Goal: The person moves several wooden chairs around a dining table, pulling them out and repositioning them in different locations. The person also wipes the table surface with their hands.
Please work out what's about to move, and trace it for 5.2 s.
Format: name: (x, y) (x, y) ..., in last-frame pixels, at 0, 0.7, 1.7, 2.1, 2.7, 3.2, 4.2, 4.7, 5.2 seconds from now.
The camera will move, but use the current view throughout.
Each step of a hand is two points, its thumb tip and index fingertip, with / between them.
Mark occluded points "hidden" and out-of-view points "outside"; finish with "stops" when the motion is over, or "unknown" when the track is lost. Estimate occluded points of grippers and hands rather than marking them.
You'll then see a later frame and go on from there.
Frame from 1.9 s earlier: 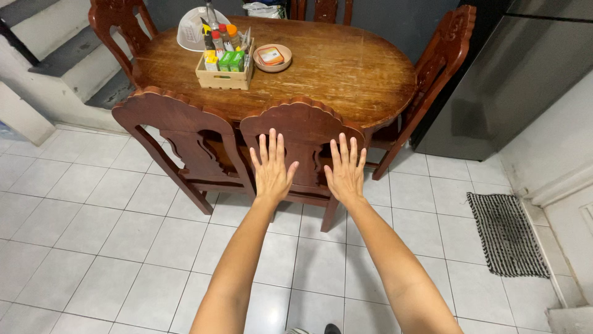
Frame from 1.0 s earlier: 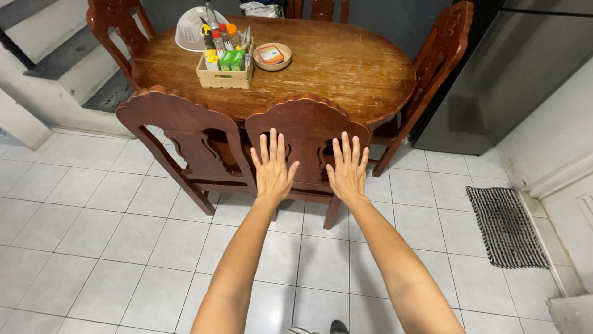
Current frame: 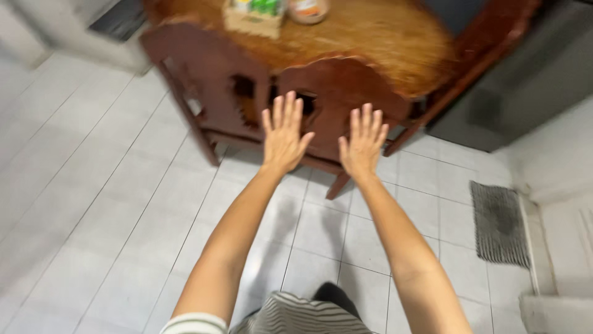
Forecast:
carved wooden dining chair: (215, 97) (215, 97) (203, 85) (200, 89) (177, 86) (167, 89) (139, 87) (120, 85) (77, 75)
left hand: (312, 134)/(297, 100) (221, 92)/(195, 60) (211, 65)/(195, 55) (209, 65)/(193, 56) (186, 61)/(179, 53) (171, 66)/(171, 56) (132, 63)/(149, 55) (107, 61)/(125, 52) (57, 52)/(82, 44)
right hand: (341, 140)/(356, 110) (240, 93)/(248, 58) (208, 64)/(223, 61) (206, 63)/(225, 67) (188, 64)/(203, 65) (181, 70)/(194, 72) (143, 67)/(155, 75) (118, 66)/(128, 77) (63, 51)/(69, 64)

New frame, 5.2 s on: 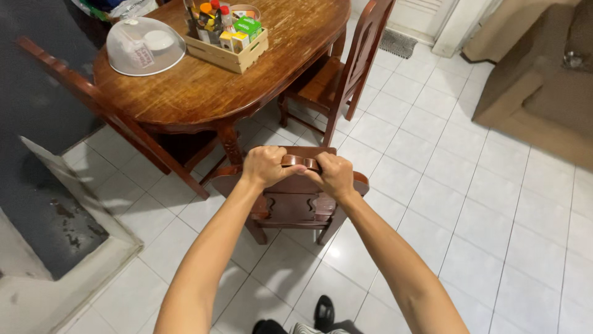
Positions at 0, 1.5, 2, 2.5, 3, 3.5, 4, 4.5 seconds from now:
carved wooden dining chair: (294, 193) (249, 221) (247, 230) (239, 243) (214, 275) (182, 333) outside outside
left hand: (306, 171)/(277, 165) (226, 216)/(211, 196) (224, 227)/(208, 209) (216, 239)/(211, 208) (188, 295)/(172, 275) outside outside outside
right hand: (299, 170)/(319, 166) (284, 222)/(312, 227) (280, 234)/(309, 240) (279, 248)/(293, 233) (244, 307)/(268, 307) outside outside outside

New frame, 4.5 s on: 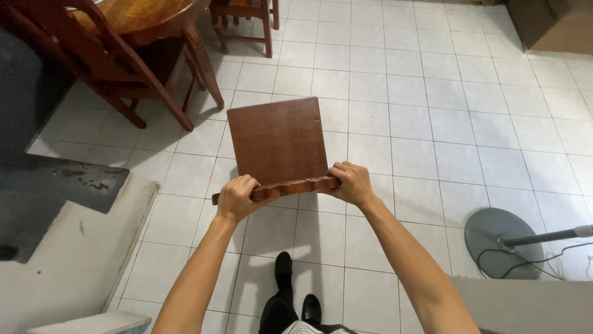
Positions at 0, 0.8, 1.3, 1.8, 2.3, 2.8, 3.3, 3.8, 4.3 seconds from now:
carved wooden dining chair: (280, 160) (299, 240) (323, 273) (331, 274) (339, 287) (333, 289) (329, 294) (315, 311) (326, 313)
left hand: (277, 196)/(255, 192) (284, 275)/(263, 270) (307, 309)/(283, 303) (309, 311)/(286, 298) (306, 309)/(285, 293) (303, 279)/(283, 261) (297, 269)/(281, 249) (296, 273)/(280, 248) (199, 261)/(192, 248)
right hand: (318, 187)/(335, 180) (334, 268)/(349, 260) (358, 306)/(374, 296) (362, 303)/(375, 298) (358, 311)/(379, 300) (359, 281)/(381, 270) (356, 278)/(370, 259) (323, 280)/(339, 257) (208, 252)/(222, 235)

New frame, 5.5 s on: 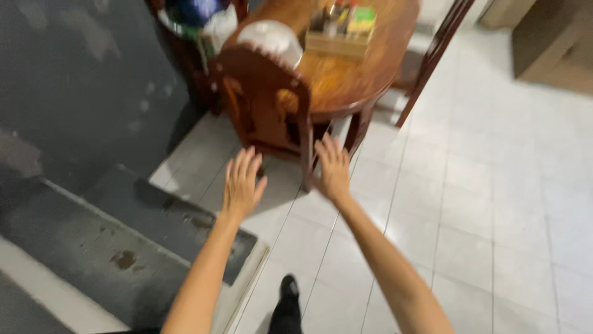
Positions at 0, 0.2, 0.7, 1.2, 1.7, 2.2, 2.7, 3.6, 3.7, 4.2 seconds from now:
carved wooden dining chair: (269, 111) (269, 111) (269, 111) (272, 138) (281, 141) (306, 148) (300, 147) (303, 161) stops
left hand: (265, 180)/(258, 157) (261, 138)/(253, 115) (267, 83)/(260, 57) (269, 82)/(259, 59) (280, 87)/(269, 68) (317, 93)/(307, 78) (290, 97)/(272, 90) (291, 130)/(272, 122) (291, 138)/(271, 131) (309, 169)/(286, 165)
right hand: (310, 172)/(318, 145) (303, 141)/(312, 110) (287, 95)/(293, 64) (280, 91)/(291, 83) (293, 93)/(302, 84) (330, 101)/(337, 90) (326, 104)/(339, 96) (332, 134)/(340, 123) (336, 141)/(339, 128) (352, 168)/(352, 153)

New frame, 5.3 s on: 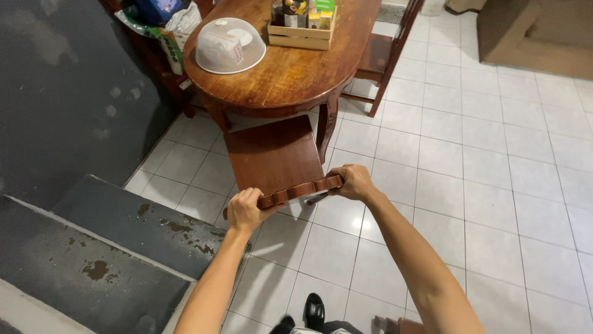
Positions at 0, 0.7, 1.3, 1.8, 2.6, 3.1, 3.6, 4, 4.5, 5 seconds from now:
carved wooden dining chair: (278, 169) (291, 198) (294, 232) (302, 256) (303, 324) outside outside outside outside outside
left hand: (284, 205)/(260, 202) (294, 282)/(267, 276) outside outside outside outside outside outside outside outside
right hand: (330, 194)/(330, 181) (351, 269)/(351, 251) outside outside outside outside outside outside outside outside

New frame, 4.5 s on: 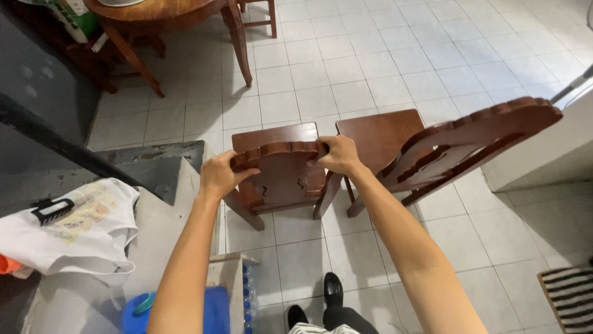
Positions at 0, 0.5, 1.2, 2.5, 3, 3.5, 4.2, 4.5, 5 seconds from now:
carved wooden dining chair: (280, 174) (279, 168) (233, 168) (233, 168) (233, 168) (233, 168) hidden hidden hidden
left hand: (258, 171)/(241, 160) (249, 152)/(232, 151) (397, 116)/(393, 113) (462, 47)/(457, 43) (409, 12)/(404, 11) outside outside outside outside
right hand: (311, 163)/(322, 154) (305, 156)/(315, 141) (452, 116)/(457, 106) (481, 55)/(482, 46) (425, 18)/(425, 4) outside outside outside outside

